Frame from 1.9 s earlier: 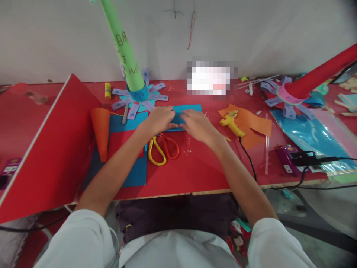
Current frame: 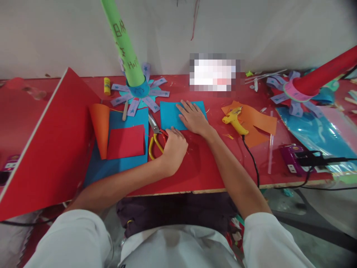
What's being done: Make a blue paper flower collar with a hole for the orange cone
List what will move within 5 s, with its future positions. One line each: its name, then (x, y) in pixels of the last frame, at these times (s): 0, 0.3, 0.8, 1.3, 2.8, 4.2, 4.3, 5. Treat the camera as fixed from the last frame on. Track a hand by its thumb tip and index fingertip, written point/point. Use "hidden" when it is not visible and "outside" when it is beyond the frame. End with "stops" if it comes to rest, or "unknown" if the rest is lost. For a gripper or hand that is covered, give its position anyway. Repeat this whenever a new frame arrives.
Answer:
scissors with yellow and red handles: (158, 139) (158, 139) (153, 142) (159, 153) stops
left hand: (177, 139)/(179, 133) (174, 142)/(172, 143) (170, 137)/(169, 141) (176, 139)/(183, 129) (179, 133)/(183, 128) (180, 136)/(180, 133) (180, 135)/(180, 134) (182, 127)/(184, 126)
right hand: (180, 115)/(177, 105) (180, 115)/(177, 104) (180, 115)/(177, 105) (180, 115)/(177, 105) (180, 115)/(177, 106) (191, 117)/(188, 105) (195, 116)/(189, 106) (195, 111)/(188, 109)

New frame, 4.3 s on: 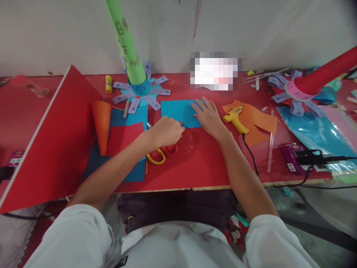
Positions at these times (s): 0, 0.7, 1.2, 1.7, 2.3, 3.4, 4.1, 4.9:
blue paper sheet: (184, 112) (183, 111) (189, 108) (189, 106) (185, 106) (182, 101) (174, 110) (180, 111)
left hand: (181, 133)/(180, 132) (182, 125)/(184, 125) (182, 110)/(184, 112) (175, 103)/(178, 107) (170, 99)/(175, 105) (147, 78)/(147, 84) (164, 99)/(163, 108) (173, 113)/(179, 119)
right hand: (195, 115)/(190, 104) (195, 110)/(189, 108) (193, 111)/(190, 116) (199, 107)/(197, 110) (196, 108)/(193, 112) (202, 105)/(200, 109) (202, 106)/(200, 110) (186, 114)/(186, 119)

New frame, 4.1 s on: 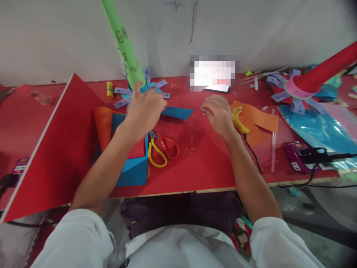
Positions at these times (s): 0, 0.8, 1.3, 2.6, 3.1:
blue paper sheet: (175, 112) (181, 114) (175, 109) (194, 76) (195, 83)
left hand: (164, 103)/(164, 111) (174, 116)/(180, 121) (152, 98)/(155, 110) (158, 80)/(162, 91) (169, 86)/(168, 93)
right hand: (203, 108)/(200, 111) (187, 116)/(187, 121) (200, 107)/(200, 110) (161, 148)/(160, 146) (226, 97)/(202, 96)

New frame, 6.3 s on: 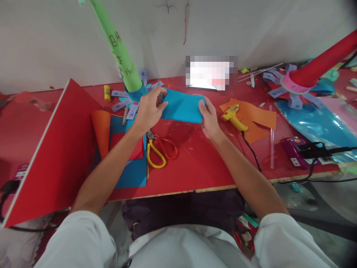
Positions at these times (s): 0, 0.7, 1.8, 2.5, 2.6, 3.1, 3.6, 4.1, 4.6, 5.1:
blue paper sheet: (182, 107) (183, 111) (183, 113) (183, 114) (183, 113) (182, 112) (181, 113) (174, 115) (175, 117) (175, 122)
left hand: (171, 101)/(168, 95) (171, 100)/(171, 94) (171, 98)/(169, 97) (169, 98)/(168, 94) (169, 98)/(168, 96) (168, 97)/(166, 96) (169, 96)/(166, 96) (164, 97)/(163, 95) (169, 105)/(172, 99) (170, 111)/(176, 108)

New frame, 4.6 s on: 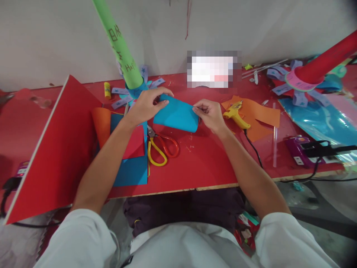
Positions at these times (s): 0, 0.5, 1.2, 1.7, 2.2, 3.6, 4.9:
blue paper sheet: (176, 115) (176, 120) (177, 136) (183, 122) (187, 114) (187, 111) (191, 107)
left hand: (170, 102)/(173, 96) (171, 108)/(177, 105) (176, 122)/(182, 122) (177, 112)/(178, 98) (175, 101)/(169, 99) (182, 102)/(175, 94) (188, 120)/(172, 122)
right hand: (191, 108)/(194, 111) (189, 111)/(190, 113) (179, 127)/(190, 131) (184, 114)/(198, 121) (193, 106)/(205, 115) (194, 105)/(204, 116) (202, 99)/(210, 112)

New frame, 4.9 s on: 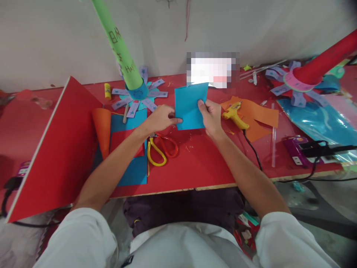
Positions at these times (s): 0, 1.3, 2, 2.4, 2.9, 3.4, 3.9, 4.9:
blue paper sheet: (190, 107) (187, 111) (186, 110) (187, 111) (188, 110) (193, 105) (198, 102) (186, 114)
left hand: (187, 120)/(171, 122) (177, 107)/(172, 110) (169, 98)/(168, 105) unknown
right hand: (201, 99)/(209, 112) (196, 103)/(203, 113) (195, 103)/(202, 113) (197, 103)/(203, 113) (198, 101)/(204, 112) (203, 98)/(209, 110) (210, 95)/(215, 109) (194, 104)/(201, 115)

